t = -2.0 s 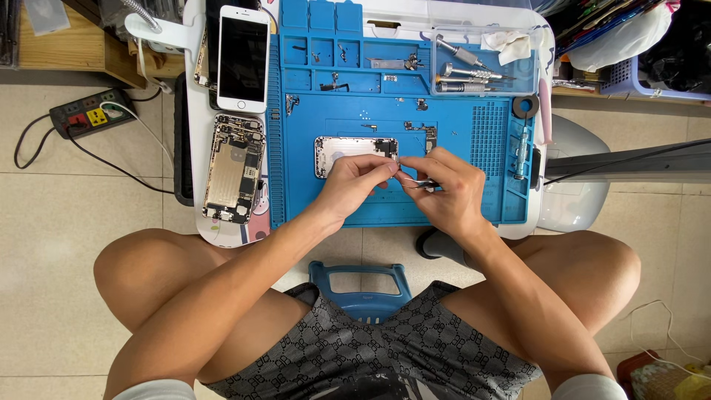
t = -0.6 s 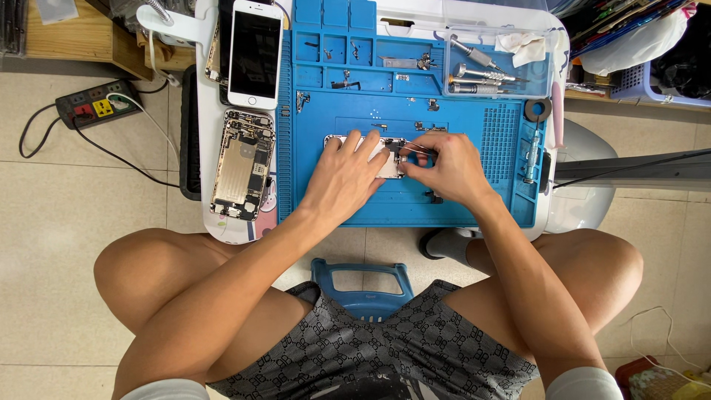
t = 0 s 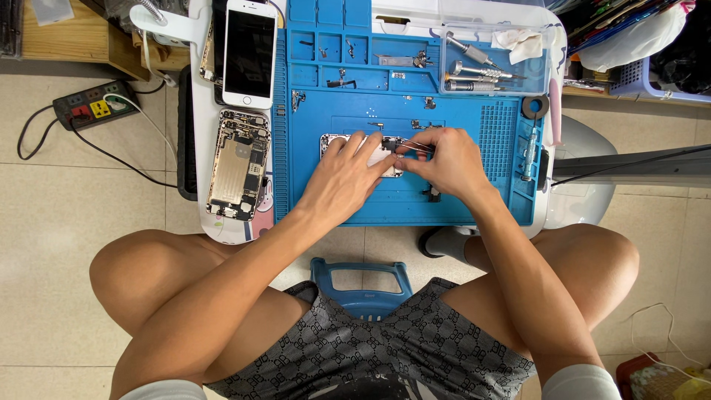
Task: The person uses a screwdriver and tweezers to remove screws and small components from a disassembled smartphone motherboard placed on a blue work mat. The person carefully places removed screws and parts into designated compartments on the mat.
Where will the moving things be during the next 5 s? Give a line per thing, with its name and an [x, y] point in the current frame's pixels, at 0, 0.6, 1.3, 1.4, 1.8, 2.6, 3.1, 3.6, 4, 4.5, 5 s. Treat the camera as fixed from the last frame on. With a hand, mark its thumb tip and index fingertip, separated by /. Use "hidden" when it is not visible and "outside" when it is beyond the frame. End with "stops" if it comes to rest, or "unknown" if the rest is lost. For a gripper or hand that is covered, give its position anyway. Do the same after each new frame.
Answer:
curved metal tweezers: [421, 148] [420, 153] [419, 152] [420, 153] [420, 152] [420, 150] [444, 135] [499, 136] [495, 171] stops
left hand: [380, 176]/[389, 160] [379, 178]/[391, 159] [378, 178]/[389, 160] [378, 178]/[389, 160] [379, 178]/[390, 160] [388, 179]/[394, 158] [391, 181]/[391, 159] [388, 174]/[391, 157] [390, 172]/[384, 175] [400, 189]/[393, 193] [392, 180]/[383, 202]
right hand: [400, 162]/[402, 151] [406, 160]/[404, 154] [406, 159]/[407, 157] [408, 160]/[407, 157] [411, 156]/[404, 154] [409, 159]/[404, 151] [422, 139]/[419, 131] [496, 136]/[499, 126] [492, 161]/[501, 145] [500, 153]/[509, 149] [529, 149]/[545, 153]

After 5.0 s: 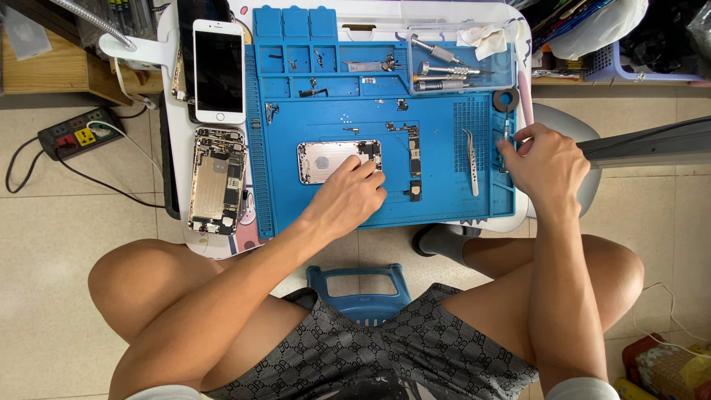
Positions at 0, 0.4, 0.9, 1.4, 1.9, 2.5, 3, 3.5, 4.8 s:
blue precision screwdriver: [507, 133] [509, 133] [532, 138] [504, 133] [455, 147] [430, 159] [425, 158] [437, 148] [394, 147]
left hand: [368, 182]/[361, 205] [386, 184]/[375, 191] [391, 173]/[387, 181] [366, 135]/[377, 148] [364, 137]/[377, 145] [368, 143]/[382, 151] [369, 144]/[382, 150] [356, 138]/[372, 137] [379, 195]/[371, 163]
right hand: [501, 141]/[517, 144] [507, 147]/[515, 151] [527, 137]/[531, 138] [520, 120]/[503, 126] [434, 137]/[439, 139] [406, 151]/[411, 151] [400, 150]/[405, 149] [418, 138]/[418, 145] [384, 138]/[386, 152]

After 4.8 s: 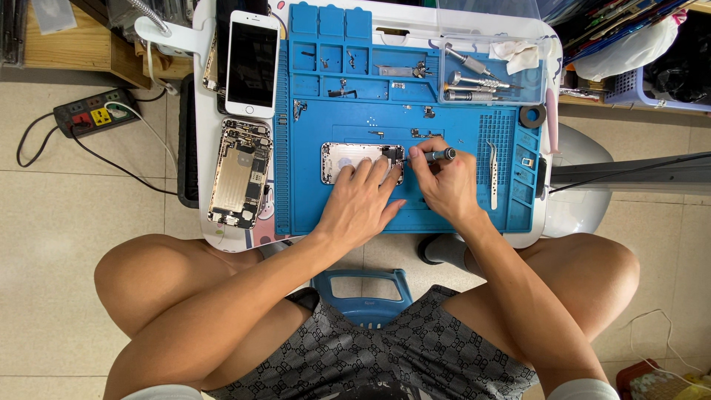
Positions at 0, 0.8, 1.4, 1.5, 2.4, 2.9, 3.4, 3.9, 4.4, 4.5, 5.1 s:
blue precision screwdriver: [431, 156] [426, 153] [426, 152] [426, 152] [423, 153] [418, 152] [422, 152] [416, 156] [410, 152] stops
right hand: [415, 145]/[415, 159] [409, 146]/[413, 158] [408, 148]/[412, 158] [407, 147]/[412, 157] [403, 151]/[411, 153] [396, 153]/[418, 138] [412, 146]/[417, 142] [406, 142]/[405, 149] [405, 144]/[406, 142] [408, 145]/[408, 142] [411, 142]/[410, 141]

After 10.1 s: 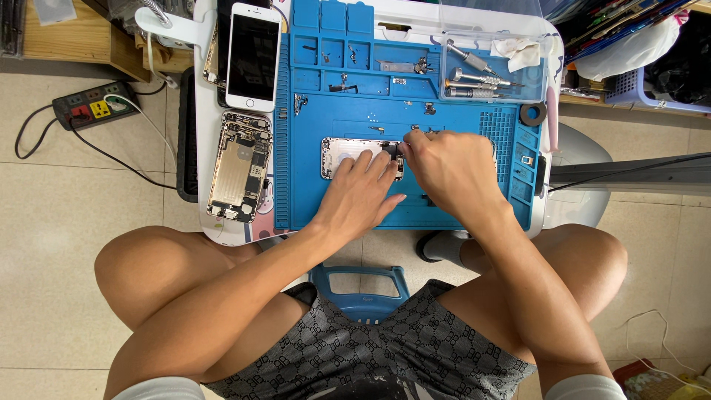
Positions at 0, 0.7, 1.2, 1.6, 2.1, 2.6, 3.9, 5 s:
blue precision screwdriver: [409, 146] [409, 147] [409, 147] [407, 146] [406, 147] [413, 147] [546, 157] [540, 159]
left hand: [401, 197]/[392, 166] [402, 197]/[391, 168] [401, 198]/[391, 167] [401, 198]/[391, 167] [401, 199]/[391, 169] [399, 198]/[391, 170] [384, 191]/[391, 176] [392, 194]/[389, 200]
right hand: [412, 144]/[420, 144] [413, 146]/[419, 150] [412, 146]/[419, 150] [406, 142]/[414, 142] [414, 142]/[416, 144] [414, 144]/[417, 143] [523, 151]/[543, 154] [552, 153]/[516, 152]

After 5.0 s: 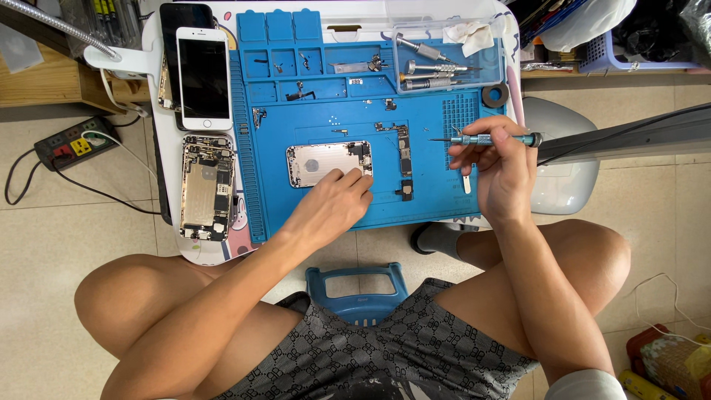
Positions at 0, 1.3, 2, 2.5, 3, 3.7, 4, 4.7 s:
blue precision screwdriver: [491, 140] [449, 146] [426, 157] [423, 154] [422, 154] [427, 148] [423, 145] [398, 154]
left hand: [359, 194]/[358, 200] [346, 148]/[357, 166] [355, 156]/[368, 169] [356, 156]/[370, 168] [356, 156]/[370, 165] [350, 150]/[367, 157] [356, 183]/[354, 173] [362, 192]/[357, 169]
right hand: [501, 133]/[468, 136] [416, 144]/[418, 142] [392, 156]/[396, 154] [392, 154]/[396, 153] [393, 152]/[395, 152] [399, 145]/[402, 145] [397, 140]/[396, 147] [377, 150]/[381, 159]

